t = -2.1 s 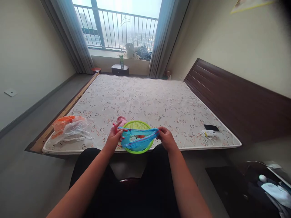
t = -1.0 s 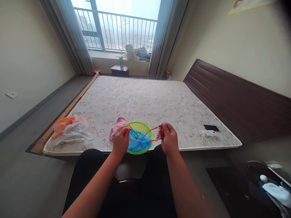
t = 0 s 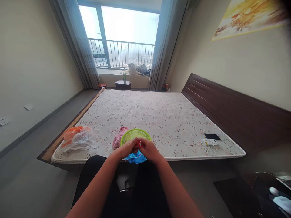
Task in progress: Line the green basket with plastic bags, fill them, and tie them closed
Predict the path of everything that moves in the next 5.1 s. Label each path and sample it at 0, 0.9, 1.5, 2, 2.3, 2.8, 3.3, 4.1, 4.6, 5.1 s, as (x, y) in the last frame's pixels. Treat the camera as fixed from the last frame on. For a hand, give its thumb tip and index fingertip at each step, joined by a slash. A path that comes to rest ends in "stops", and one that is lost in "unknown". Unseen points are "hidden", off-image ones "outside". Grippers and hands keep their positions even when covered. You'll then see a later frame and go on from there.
blue drawstring plastic bag: (136, 157) (143, 151) (136, 149) (137, 150) (135, 150) (135, 152) (133, 148) (136, 148) (128, 144) (131, 133)
green plastic basket: (136, 137) (136, 137) (136, 137) (136, 137) (136, 137) (136, 137) (136, 137) (136, 137) (136, 137) (136, 151)
left hand: (138, 137)/(135, 147) (146, 146)/(147, 144) (145, 148)/(143, 154) (139, 140)/(140, 141) (137, 140)/(139, 140) (140, 145)/(142, 146) (143, 149)/(146, 151) (132, 144)/(131, 150) (146, 157)/(146, 148) (116, 122)/(120, 123)
right hand: (140, 147)/(134, 142) (148, 140)/(150, 133) (143, 145)/(138, 140) (145, 144)/(144, 145) (138, 151)/(135, 152) (142, 147)/(138, 142) (143, 142)/(140, 143) (158, 137)/(160, 139) (143, 141)/(140, 147) (149, 147)/(149, 142)

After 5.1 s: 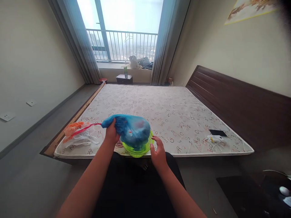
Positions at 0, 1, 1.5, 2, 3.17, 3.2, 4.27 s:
blue drawstring plastic bag: (132, 130) (115, 126) (109, 124) stops
green plastic basket: (138, 148) (138, 138) (138, 138) (138, 138) (140, 139) (140, 139) (145, 144)
pink towel: (119, 143) (119, 143) (133, 125) (149, 106) (130, 141) (130, 141) (128, 136)
right hand: (152, 144)/(151, 139) (165, 161)/(163, 158) (162, 162)/(159, 160) (161, 163)/(158, 160) (133, 144)/(136, 143) (133, 146)/(135, 143) (137, 134)/(135, 139)

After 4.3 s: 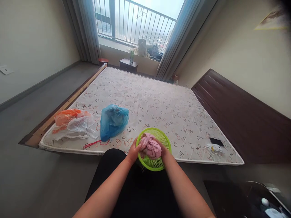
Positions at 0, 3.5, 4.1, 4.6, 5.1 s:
green plastic basket: (154, 150) (153, 142) stops
pink towel: (151, 147) (128, 132) stops

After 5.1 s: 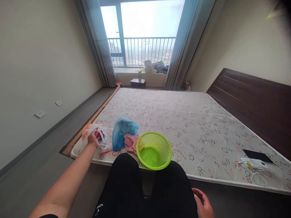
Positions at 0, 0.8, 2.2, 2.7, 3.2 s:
white and orange plastic bag: (95, 135) (130, 161) (126, 169) (123, 170) (125, 174)
left hand: (97, 130)/(99, 128) (137, 161)/(143, 157) (134, 169)/(134, 162) unknown
right hand: (194, 192)/(194, 190) (141, 184)/(148, 160) (146, 178)/(141, 171) (153, 174)/(148, 162) (149, 173)/(146, 173)

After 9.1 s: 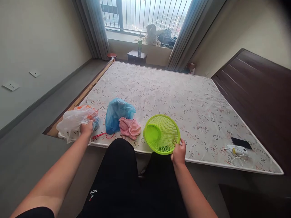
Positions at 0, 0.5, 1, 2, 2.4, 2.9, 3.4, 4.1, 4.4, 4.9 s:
blue drawstring plastic bag: (118, 114) (118, 114) (118, 114) (108, 118) (122, 132) (129, 142) (128, 143) (129, 149) (134, 152) (137, 154)
green plastic basket: (161, 134) (170, 129) (169, 129) (170, 129) (170, 132) stops
pink towel: (130, 128) (130, 128) (134, 129) (146, 132) stops
left hand: (93, 121)/(92, 123) (100, 128)/(100, 129) unknown
right hand: (174, 141)/(180, 138) (181, 141)/(189, 141) (181, 139)/(189, 140) (182, 140)/(189, 140) (148, 156)/(150, 143) (144, 156)/(144, 154) (150, 166)/(145, 162) (142, 174)/(143, 178) (145, 177)/(145, 169) (179, 158)/(175, 156)

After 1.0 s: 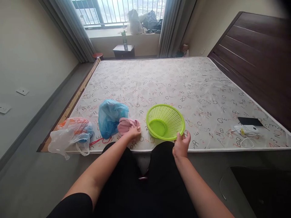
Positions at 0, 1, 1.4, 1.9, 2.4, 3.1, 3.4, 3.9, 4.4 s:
blue drawstring plastic bag: (112, 117) (100, 123) (112, 138) (120, 147) (119, 149) (117, 157) (124, 158) (127, 160) (124, 172)
pink towel: (127, 130) (135, 134) stops
right hand: (179, 132)/(188, 131) (180, 133)/(189, 131) (141, 160)/(142, 145) (137, 161)/(137, 158) (144, 171)/(138, 167) (133, 184)/(135, 188) (137, 186)/(138, 176) (172, 159)/(169, 156) (172, 194)/(166, 191)

